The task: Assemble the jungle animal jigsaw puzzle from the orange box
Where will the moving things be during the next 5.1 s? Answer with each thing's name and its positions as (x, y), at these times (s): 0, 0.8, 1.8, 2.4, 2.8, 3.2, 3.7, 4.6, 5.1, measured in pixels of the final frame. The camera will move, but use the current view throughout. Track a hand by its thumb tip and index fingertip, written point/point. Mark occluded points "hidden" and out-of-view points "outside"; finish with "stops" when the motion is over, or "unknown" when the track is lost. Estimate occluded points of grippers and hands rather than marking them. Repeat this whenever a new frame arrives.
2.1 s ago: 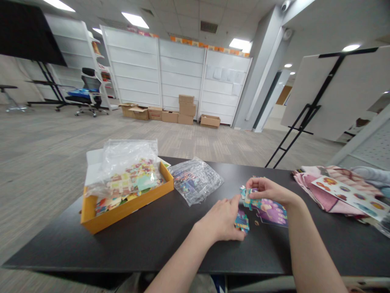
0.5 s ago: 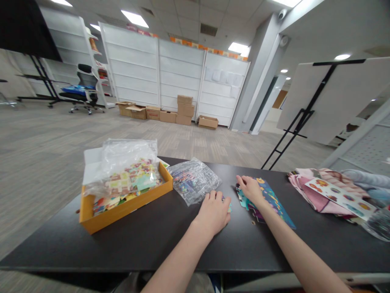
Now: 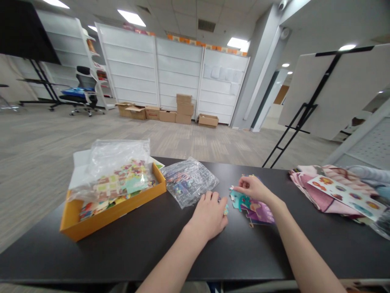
left hand: (225, 214)/(224, 205) (224, 215)/(225, 205) (232, 212)/(221, 186) (231, 219)/(216, 180) (228, 214)/(223, 198) (226, 222)/(217, 186) (225, 216)/(224, 200) (222, 214)/(225, 201) (221, 213)/(224, 197)
right hand: (233, 189)/(241, 190) (224, 183)/(227, 184) (232, 176)/(235, 178) (223, 191)/(222, 191) (230, 199)/(232, 190) (231, 191)/(235, 188) (238, 178)/(239, 184) (231, 184)/(236, 186) (234, 186)/(235, 187)

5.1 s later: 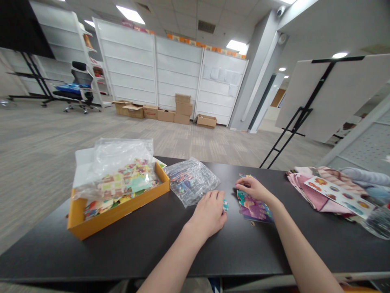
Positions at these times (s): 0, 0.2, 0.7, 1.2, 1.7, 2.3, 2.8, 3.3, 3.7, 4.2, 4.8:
left hand: (223, 211)/(226, 196) (223, 211)/(226, 196) (223, 212)/(224, 193) (223, 212)/(224, 195) (225, 214)/(221, 186) (228, 213)/(226, 198) (227, 213)/(226, 196) (229, 217)/(217, 180) (229, 214)/(226, 194) (234, 215)/(232, 189) (272, 248)/(257, 216)
right hand: (235, 185)/(236, 187) (236, 184)/(237, 186) (239, 189)/(238, 187) (244, 204)/(244, 196) (242, 197)/(245, 192) (250, 227)/(241, 207) (240, 217)/(240, 205) (228, 192)/(228, 190) (234, 184)/(232, 181) (248, 183)/(249, 179) (245, 181)/(246, 181)

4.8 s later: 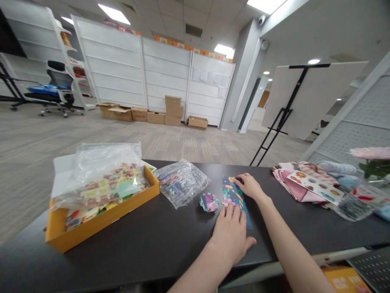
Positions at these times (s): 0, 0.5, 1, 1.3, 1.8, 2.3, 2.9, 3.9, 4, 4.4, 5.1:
bunch of dark blue and orange puzzle pieces: (231, 186) (228, 181) (223, 179) (218, 180) (214, 182) (210, 176) (215, 177) (214, 180) (210, 180) (203, 180) (215, 183)
left hand: (259, 240)/(245, 211) (260, 237)/(244, 211) (259, 238)/(245, 212) (259, 238)/(245, 215) (257, 241)/(246, 223) (258, 241)/(246, 224) (258, 241)/(246, 224) (256, 238)/(245, 223) (255, 237)/(245, 223) (255, 238)/(245, 223) (252, 234)/(242, 221)
right hand: (234, 179)/(236, 179) (232, 179)/(240, 178) (234, 176)/(236, 174) (228, 179)/(231, 177) (225, 187)/(229, 182) (229, 178)/(230, 178) (234, 182)/(235, 176) (233, 188)/(238, 188) (233, 187)/(237, 187) (233, 184)/(233, 181) (237, 197)/(237, 192)

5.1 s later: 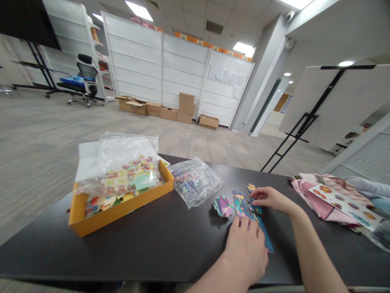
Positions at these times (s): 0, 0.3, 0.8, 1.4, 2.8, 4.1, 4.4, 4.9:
bunch of dark blue and orange puzzle pieces: (252, 190) (253, 191) (254, 194) (246, 197) (252, 199) (255, 193) (258, 185) (252, 188)
left hand: (271, 248)/(258, 232) (271, 248)/(259, 231) (273, 249)/(259, 232) (277, 256)/(262, 238) (273, 249)/(265, 221) (272, 253)/(270, 238) (250, 219)/(249, 213) (203, 200)/(203, 192)
right hand: (252, 204)/(251, 199) (254, 211)/(253, 204) (254, 200)/(254, 193) (244, 202)/(239, 193) (252, 198)/(249, 196) (258, 193)/(253, 187) (263, 181)/(259, 174) (252, 186)/(253, 183)

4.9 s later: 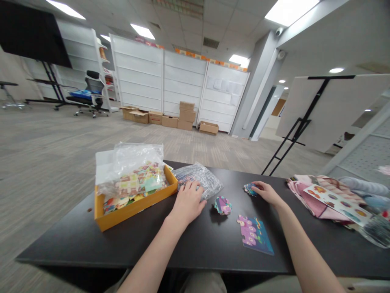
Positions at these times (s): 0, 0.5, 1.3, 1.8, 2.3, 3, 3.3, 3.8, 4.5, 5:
clear plastic bag of blue puzzle pieces: (199, 179) (198, 178) (197, 173) (195, 172) (196, 173) (201, 181) stops
bunch of dark blue and orange puzzle pieces: (250, 190) (250, 191) (216, 177) hidden hidden hidden hidden hidden hidden hidden
bunch of blue and purple puzzle pieces: (255, 234) (255, 234) (255, 234) (255, 234) (255, 234) (261, 233) (264, 230) (269, 227) (270, 240) (281, 227)
left hand: (204, 201)/(204, 193) (200, 189)/(200, 192) (205, 178)/(207, 179) (207, 178)/(208, 177) (208, 180)/(209, 180) (250, 212)/(250, 209) (256, 250)/(252, 240) (255, 243)/(251, 234) (254, 240)/(251, 235) (252, 246)/(249, 240)
right hand: (249, 187)/(250, 185) (249, 192)/(250, 186) (213, 177)/(213, 173) (206, 175)/(203, 173) (213, 180)/(209, 182) (267, 244)/(257, 221) (265, 242)/(261, 224) (268, 226)/(267, 226) (267, 249)/(270, 237) (265, 222)/(268, 216)

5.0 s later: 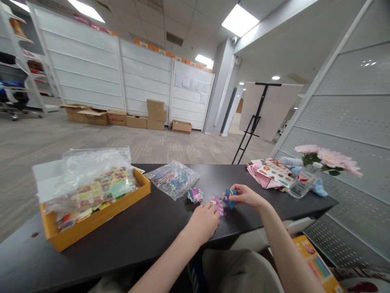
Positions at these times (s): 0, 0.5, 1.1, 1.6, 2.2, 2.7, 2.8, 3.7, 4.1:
bunch of blue and purple puzzle pieces: (230, 197) (219, 199) (225, 189) (221, 200) (221, 199) (217, 182) (215, 179) (179, 180) (180, 182)
left hand: (220, 221)/(218, 218) (221, 226)/(220, 218) (219, 223)/(219, 217) (220, 223)/(219, 216) (219, 220)/(218, 218) (184, 193)/(184, 187) (182, 194)/(183, 189) (175, 179)/(176, 180) (176, 181)/(177, 182)
right hand: (227, 200)/(230, 195) (222, 206)/(218, 199) (221, 195)/(222, 192) (219, 207)/(221, 203) (219, 205)/(220, 195) (216, 182)/(219, 179) (214, 178)/(216, 175) (178, 181)/(178, 181) (186, 182)/(181, 181)

